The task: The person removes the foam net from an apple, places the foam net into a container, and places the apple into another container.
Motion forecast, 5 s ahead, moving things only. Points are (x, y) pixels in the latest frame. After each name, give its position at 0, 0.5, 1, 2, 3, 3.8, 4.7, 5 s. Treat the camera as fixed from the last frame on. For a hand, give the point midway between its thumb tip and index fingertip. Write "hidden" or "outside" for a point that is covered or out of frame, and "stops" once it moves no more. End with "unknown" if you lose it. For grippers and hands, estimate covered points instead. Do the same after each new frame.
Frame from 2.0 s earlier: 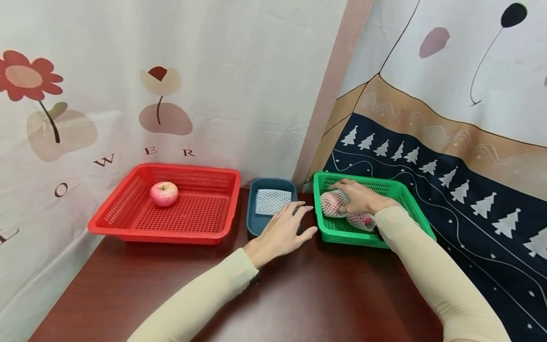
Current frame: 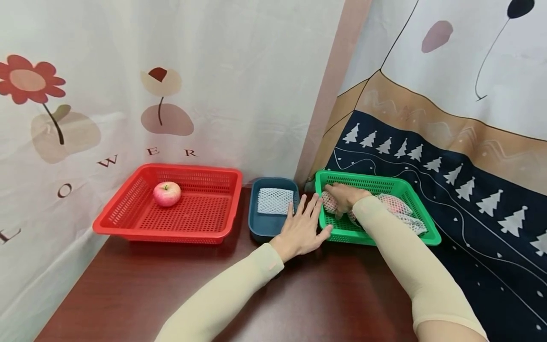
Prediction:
red apple: (331, 202) (332, 201) (333, 200) (334, 198) (335, 194) stops
white foam net: (331, 202) (332, 201) (333, 200) (334, 198) (335, 194) (339, 195) stops
right hand: (323, 205) (324, 202) (324, 202) (326, 198) stops

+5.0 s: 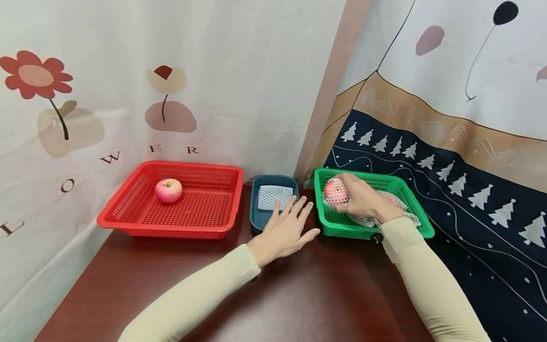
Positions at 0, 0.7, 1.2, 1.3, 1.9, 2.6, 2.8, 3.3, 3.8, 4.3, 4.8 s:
red apple: (337, 192) (323, 203) (316, 211) (313, 215) (299, 234) (290, 253) stops
white foam net: (338, 192) (324, 203) (317, 212) (314, 215) (299, 235) (291, 254) stops
left hand: (308, 217) (286, 221) (277, 225) (274, 227) (265, 237) (256, 246) (255, 248) (256, 249) (262, 253) (269, 256) (269, 255)
right hand: (327, 192) (311, 203) (303, 214) (299, 217) (285, 236) (277, 255) (276, 258) (274, 257) (279, 259) stops

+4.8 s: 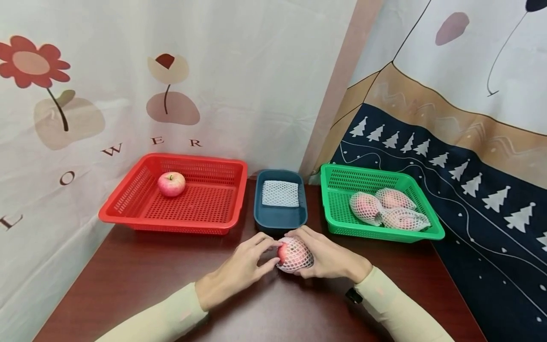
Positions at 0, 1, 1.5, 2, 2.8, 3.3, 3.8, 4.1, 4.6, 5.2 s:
red apple: (293, 255) (289, 246) (287, 247) (285, 249) (285, 250) (280, 246) (277, 243) (274, 240) (271, 234) (262, 229)
white foam net: (296, 255) (294, 245) (294, 245) (294, 248) (294, 248) (294, 244) (293, 240) (295, 239) (296, 237) (296, 232)
left hand: (274, 253) (275, 247) (276, 248) (276, 252) (275, 253) (273, 249) (275, 245) (273, 243) (268, 238) (259, 231)
right hand: (283, 255) (279, 245) (276, 245) (276, 243) (278, 244) (282, 245) (291, 240) (291, 239) (291, 237) (294, 229)

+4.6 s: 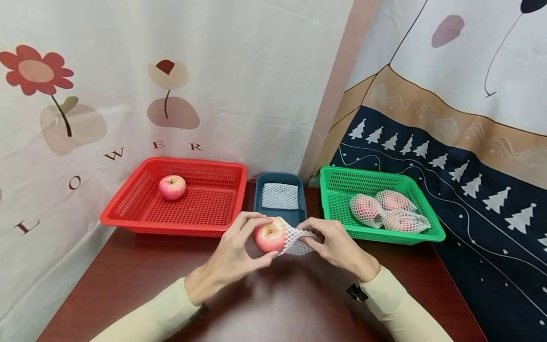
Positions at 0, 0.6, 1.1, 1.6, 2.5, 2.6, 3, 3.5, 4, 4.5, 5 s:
red apple: (269, 236) (261, 231) (256, 225) (252, 222) (245, 219) (245, 219) (243, 217) (241, 212) (240, 208) (237, 204) (228, 197)
white foam net: (295, 238) (294, 234) (296, 224) (294, 214) (292, 196) (291, 195) (284, 191) (278, 192) (273, 199) (272, 206) (272, 210)
left hand: (267, 239) (258, 233) (252, 228) (248, 226) (242, 221) (241, 221) (239, 218) (238, 214) (240, 212) (235, 205) (226, 198)
right hand: (290, 239) (293, 231) (295, 217) (291, 202) (288, 185) (286, 184) (279, 181) (274, 182) (271, 198) (269, 214) (271, 214)

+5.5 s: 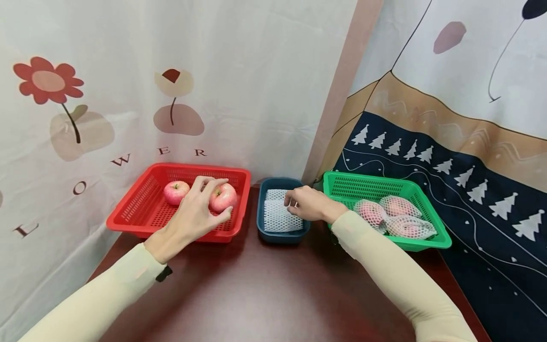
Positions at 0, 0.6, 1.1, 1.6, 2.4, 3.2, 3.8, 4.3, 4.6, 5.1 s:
red apple: (222, 198) (210, 187) (206, 182) (202, 180) (200, 182) (201, 190) (201, 194) stops
left hand: (220, 196) (207, 186) (203, 180) (199, 178) (196, 178) (196, 187) (194, 191) (206, 180) (219, 180) (247, 192)
right hand: (279, 209) (292, 203) (307, 201) (315, 202) (329, 200) (346, 200) (353, 199) (357, 196) (360, 195) (362, 199)

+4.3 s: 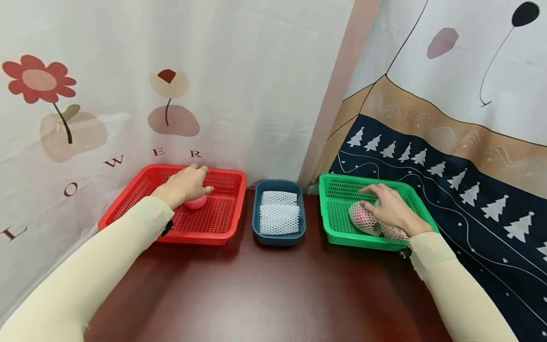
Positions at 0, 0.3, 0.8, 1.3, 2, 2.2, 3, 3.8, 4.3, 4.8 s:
left hand: (202, 181) (214, 181) (243, 194) (277, 207) (306, 219) (314, 219) (329, 220) unknown
right hand: (353, 197) (356, 196) (358, 201) (357, 207) (352, 212) (352, 212) (352, 214) (355, 220) (355, 218) (356, 215)

